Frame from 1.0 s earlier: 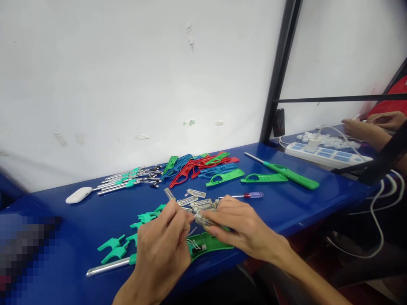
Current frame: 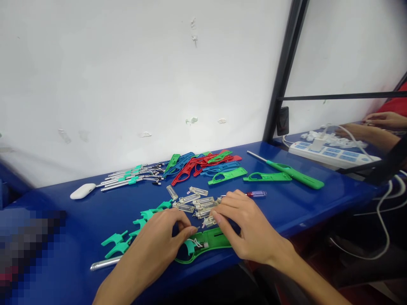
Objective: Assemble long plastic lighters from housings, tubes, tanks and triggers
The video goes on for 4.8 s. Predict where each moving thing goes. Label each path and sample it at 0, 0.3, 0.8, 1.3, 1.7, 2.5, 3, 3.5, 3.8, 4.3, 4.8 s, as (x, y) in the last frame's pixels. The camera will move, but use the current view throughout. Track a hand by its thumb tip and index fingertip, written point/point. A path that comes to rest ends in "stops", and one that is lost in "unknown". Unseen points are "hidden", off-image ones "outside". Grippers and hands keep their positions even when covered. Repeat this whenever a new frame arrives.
clear plastic fuel tank: (215, 220) (211, 219) (210, 220) (209, 219) (208, 220) (208, 220) (208, 220) (214, 230) stops
left hand: (192, 224)/(191, 236) (188, 220)/(194, 227) (190, 220)/(196, 228) (189, 221)/(195, 227) (191, 222)/(195, 229) (191, 221)/(193, 228) (188, 217)/(192, 224) (176, 258)/(191, 240) (178, 266)/(193, 243) (179, 262)/(194, 238) (178, 260)/(196, 238)
right hand: (215, 214)/(216, 226) (213, 216)/(209, 223) (212, 218)/(206, 221) (212, 218)/(206, 221) (209, 221)/(202, 221) (209, 221)/(202, 219) (210, 222)/(204, 221) (216, 228)/(208, 229) (216, 231)/(208, 234) (215, 235)/(207, 235) (212, 232)/(208, 234)

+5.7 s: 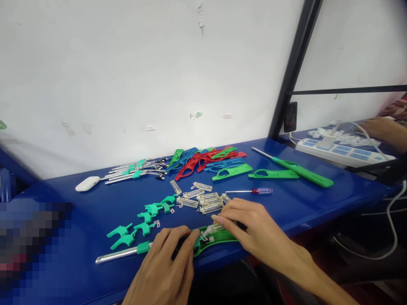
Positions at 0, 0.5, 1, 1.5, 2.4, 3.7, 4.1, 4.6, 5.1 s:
green housing cover half: (233, 171) (233, 171) (233, 171) (233, 171) (233, 171) (233, 171) (233, 171) (229, 173) (224, 158)
left hand: (182, 253)/(200, 232) (180, 254)/(202, 231) (178, 253)/(205, 231) (175, 257)/(206, 234) (186, 249)/(199, 226) (188, 253)/(199, 235) (189, 251)/(201, 235) (192, 254)/(199, 232) (191, 254)/(197, 229)
right hand: (215, 219)/(216, 230) (218, 233)/(214, 230) (218, 231)/(211, 232) (218, 233)/(211, 233) (215, 253)/(203, 242) (268, 173)/(263, 168) (248, 174)/(240, 163) (233, 176)/(233, 170) (239, 167)/(238, 171)

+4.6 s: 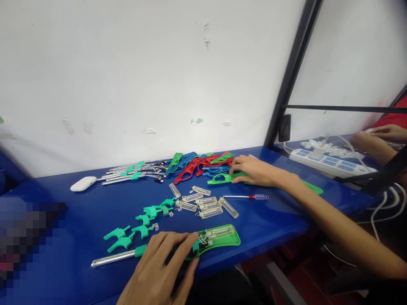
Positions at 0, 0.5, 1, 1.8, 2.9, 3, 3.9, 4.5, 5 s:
green lighter body with metal tube: (191, 243) (192, 244) (189, 245) (186, 248) (188, 248) (188, 249) (187, 248) (184, 250) (190, 243)
green housing cover half: (228, 179) (226, 164) (224, 209) (197, 241) stops
left hand: (192, 256)/(199, 235) (191, 257)/(197, 233) (183, 249)/(184, 218) (164, 249)/(174, 236) (163, 245)/(180, 232) (161, 246)/(180, 232) (143, 256)/(176, 235) (153, 253)/(172, 240) (144, 246)/(154, 225)
right hand: (232, 181)/(231, 176) (239, 173)/(237, 176) (225, 222)/(225, 210) (213, 251)/(202, 228) (214, 247)/(202, 229) (213, 246)/(202, 229) (216, 246)/(202, 224) (213, 249)/(202, 233) (210, 249)/(202, 240)

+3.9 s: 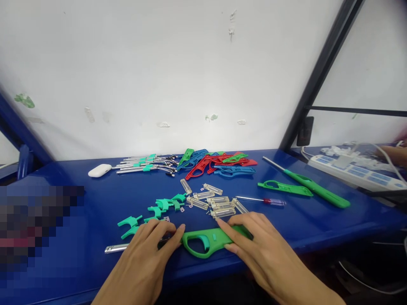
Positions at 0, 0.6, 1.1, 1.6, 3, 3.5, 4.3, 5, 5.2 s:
green lighter body with metal tube: (198, 245) (196, 247) (203, 240) (205, 254) (195, 248) (193, 259) (197, 245) (194, 244) (189, 243)
green housing cover half: (215, 239) (214, 243) (222, 242) (223, 253) (212, 245) (211, 255) (215, 238) (213, 237) (208, 236)
small screwdriver with red and purple handle: (265, 201) (265, 201) (265, 201) (265, 201) (265, 201) (265, 201) (264, 199) (221, 216) (213, 211)
left hand: (154, 247)/(187, 230) (165, 245)/(183, 235) (157, 237)/(167, 217) (168, 252)/(186, 239) (177, 262)/(190, 229) unknown
right hand: (230, 247)/(215, 223) (226, 249)/(215, 232) (226, 250)/(216, 239) (228, 265)/(219, 248) (229, 252)/(220, 232) (232, 255)/(219, 250) (268, 201)/(265, 201) (225, 210)/(216, 214) (216, 210)/(205, 216)

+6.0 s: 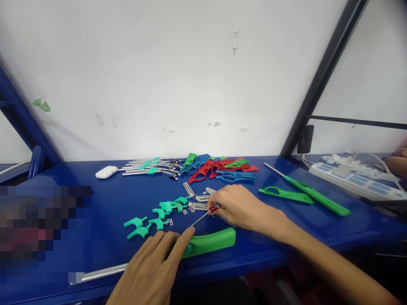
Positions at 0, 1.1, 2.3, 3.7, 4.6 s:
green lighter body with metal tube: (181, 250) (173, 246) (178, 243) stops
small screwdriver with red and purple handle: (211, 211) (239, 221) (236, 214) (255, 198) (236, 209)
left hand: (152, 262)/(192, 232) (149, 251)/(182, 226) (185, 251)/(192, 227) stops
right hand: (217, 208)/(212, 212) (235, 223)/(229, 222) (232, 214)/(228, 219) (255, 181)/(253, 192) (235, 204)/(234, 214)

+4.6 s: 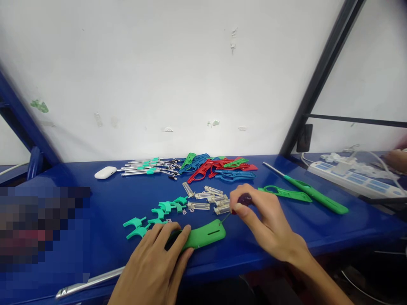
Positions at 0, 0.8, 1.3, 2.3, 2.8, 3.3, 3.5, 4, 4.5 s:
small screwdriver with red and purple handle: (235, 208) (226, 209) (226, 207) (226, 208) (227, 208) stops
right hand: (233, 204)/(233, 214) (229, 195)/(216, 189) (224, 196)/(214, 188) (228, 195)/(213, 183) (227, 196)/(216, 186) (232, 194)/(213, 184) (229, 195)/(220, 191) (233, 196)/(216, 188) (232, 201)/(219, 193)

